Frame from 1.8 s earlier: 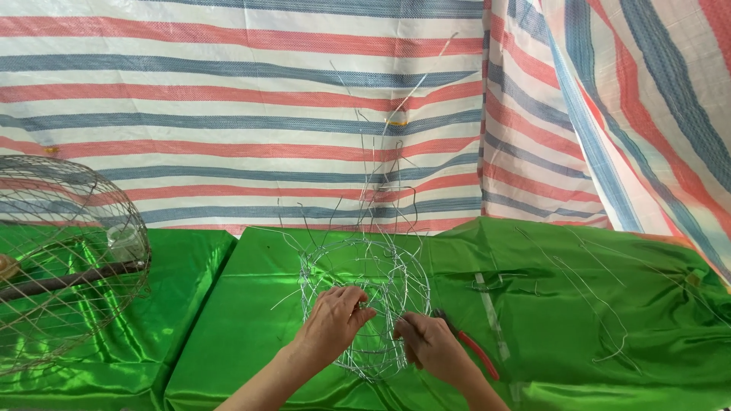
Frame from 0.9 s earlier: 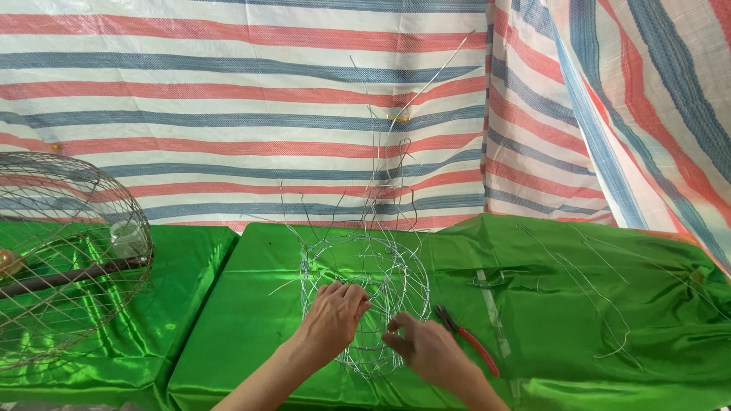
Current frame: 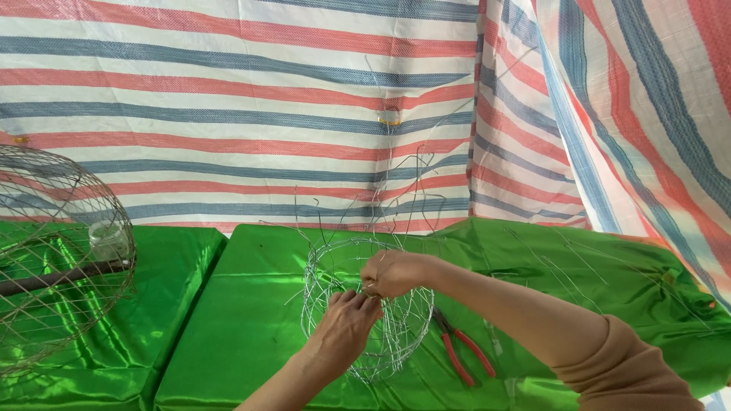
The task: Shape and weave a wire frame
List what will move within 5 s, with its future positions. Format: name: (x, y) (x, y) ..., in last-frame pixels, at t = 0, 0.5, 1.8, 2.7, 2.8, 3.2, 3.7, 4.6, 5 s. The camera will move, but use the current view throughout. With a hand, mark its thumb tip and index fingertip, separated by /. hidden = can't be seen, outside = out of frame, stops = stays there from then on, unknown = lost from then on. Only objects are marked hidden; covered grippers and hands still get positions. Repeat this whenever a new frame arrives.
left hand: (369, 316)/(379, 312) (366, 315)/(370, 319) (360, 313)/(373, 323) (379, 317)/(382, 305) (378, 318)/(383, 305) (370, 316)/(381, 305) (375, 313)/(378, 296) (391, 305)/(384, 291) (385, 297)/(379, 300)
right hand: (365, 294)/(377, 298) (350, 261)/(355, 273) (339, 197)/(348, 195) (362, 204)/(365, 178) (367, 213)/(371, 180) (394, 221)/(396, 201) (387, 267)/(393, 285) (389, 240)/(378, 265) (399, 245)/(393, 274)

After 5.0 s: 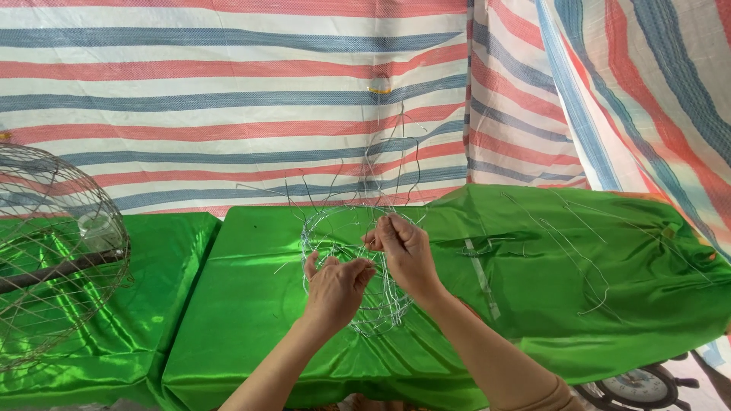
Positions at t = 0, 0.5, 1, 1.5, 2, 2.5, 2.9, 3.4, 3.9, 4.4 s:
left hand: (373, 269)/(369, 273) (388, 274)/(370, 289) (387, 269)/(380, 271) (385, 260)/(382, 263) (367, 258)/(367, 267) (363, 257)/(358, 268) (363, 261)/(347, 234) (370, 247)/(363, 252) (365, 234)/(357, 247) (376, 254)/(374, 240)
right hand: (381, 217)/(378, 247) (394, 255)/(384, 276) (403, 239)/(394, 260) (396, 232)/(379, 233) (368, 275)/(376, 266) (359, 271)/(365, 268) (356, 269)/(367, 276) (359, 273)/(370, 278) (346, 277)/(357, 283) (355, 262)/(359, 267)

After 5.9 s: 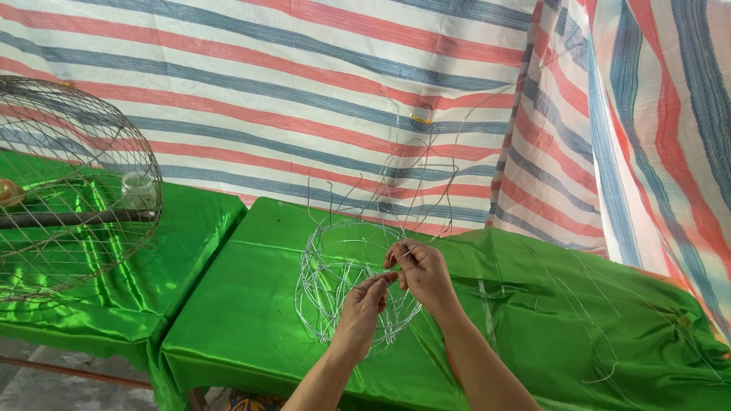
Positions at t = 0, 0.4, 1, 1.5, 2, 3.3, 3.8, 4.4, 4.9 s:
silver wire basket frame: (359, 285) (358, 285) (365, 288) (366, 287) (364, 288) (384, 287) (402, 291) (392, 291) (384, 289)
left hand: (380, 283)/(397, 278) (379, 277)/(394, 288) (389, 284)/(407, 282) (389, 285)/(409, 288) (386, 286)/(401, 277) (364, 304)/(361, 306) (396, 302)/(387, 282) (367, 292)/(371, 274) (396, 301)/(397, 273)
right hand: (395, 249)/(388, 262) (395, 251)/(384, 259) (385, 255)/(386, 268) (386, 237)/(392, 264) (384, 242)/(388, 263) (443, 300)/(441, 287) (448, 380)/(446, 368) (435, 373)/(438, 375) (421, 271)/(411, 257)

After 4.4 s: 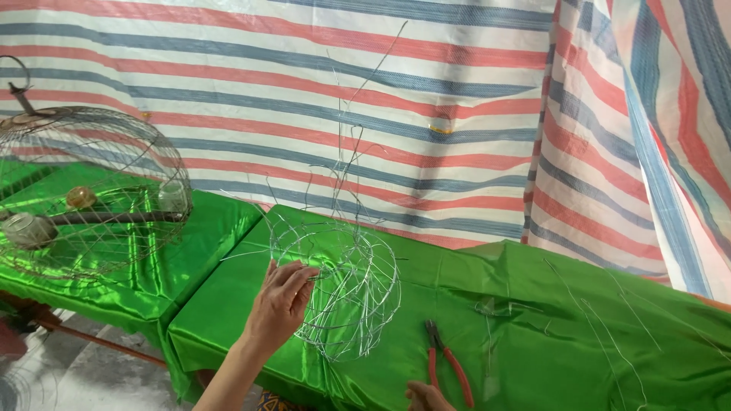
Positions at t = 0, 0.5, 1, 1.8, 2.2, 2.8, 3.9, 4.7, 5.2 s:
silver wire basket frame: (337, 288) (330, 285) (318, 285) (314, 292) stops
left hand: (311, 286)/(317, 270) (335, 296)/(338, 269) (327, 263)/(331, 242) (317, 270)/(325, 265) (311, 258)/(313, 262) (305, 300)/(307, 276) (325, 295)/(331, 273) (319, 285)/(326, 273) (324, 277)/(327, 275)
right hand: (406, 384)/(408, 386) (374, 272)/(367, 258) (341, 260)/(339, 261) (330, 269)/(332, 275) (328, 269)/(329, 274) (334, 273)/(334, 267) (342, 267)/(338, 264) (346, 269)/(342, 253) (336, 273)/(339, 263)

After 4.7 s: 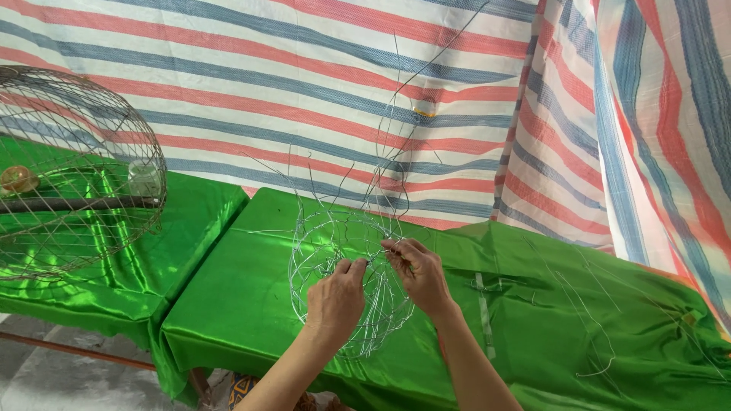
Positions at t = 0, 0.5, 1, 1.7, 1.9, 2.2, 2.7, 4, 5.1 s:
silver wire basket frame: (352, 282) (356, 283) (356, 284) (354, 282) (353, 284) (355, 284) (356, 286) (367, 287) (363, 286)
left hand: (354, 275)/(359, 262) (363, 267)/(361, 264) (361, 266)/(358, 264) (363, 278)/(363, 255) (360, 278)/(359, 258) (357, 279)/(359, 267) (363, 280)/(365, 268) (363, 275)/(360, 282) (351, 274)/(343, 295)
right hand: (388, 258)/(383, 241) (378, 262)/(380, 252) (376, 263)/(378, 257) (387, 259)/(386, 250) (384, 258)/(385, 264) (389, 260)/(388, 263) (391, 265)/(389, 266) (380, 274)/(389, 261) (382, 264)/(382, 259)

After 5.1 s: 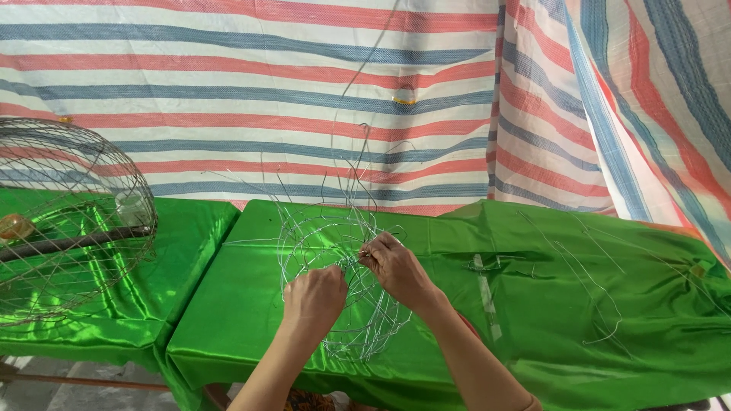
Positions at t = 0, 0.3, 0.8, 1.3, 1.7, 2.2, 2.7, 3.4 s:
left hand: (334, 274)/(328, 296) (343, 274)/(339, 287) (341, 281)/(340, 278) (339, 283)/(342, 282) (341, 290)/(346, 272) (336, 274)/(340, 261) (334, 264)/(342, 230) (323, 253)/(327, 256)
right hand: (362, 260)/(362, 255) (364, 262)/(365, 254) (357, 258)/(360, 253) (367, 251)/(369, 256) (353, 249)/(364, 247) (353, 258)/(346, 253) (346, 291)/(346, 284) (363, 273)/(361, 287)

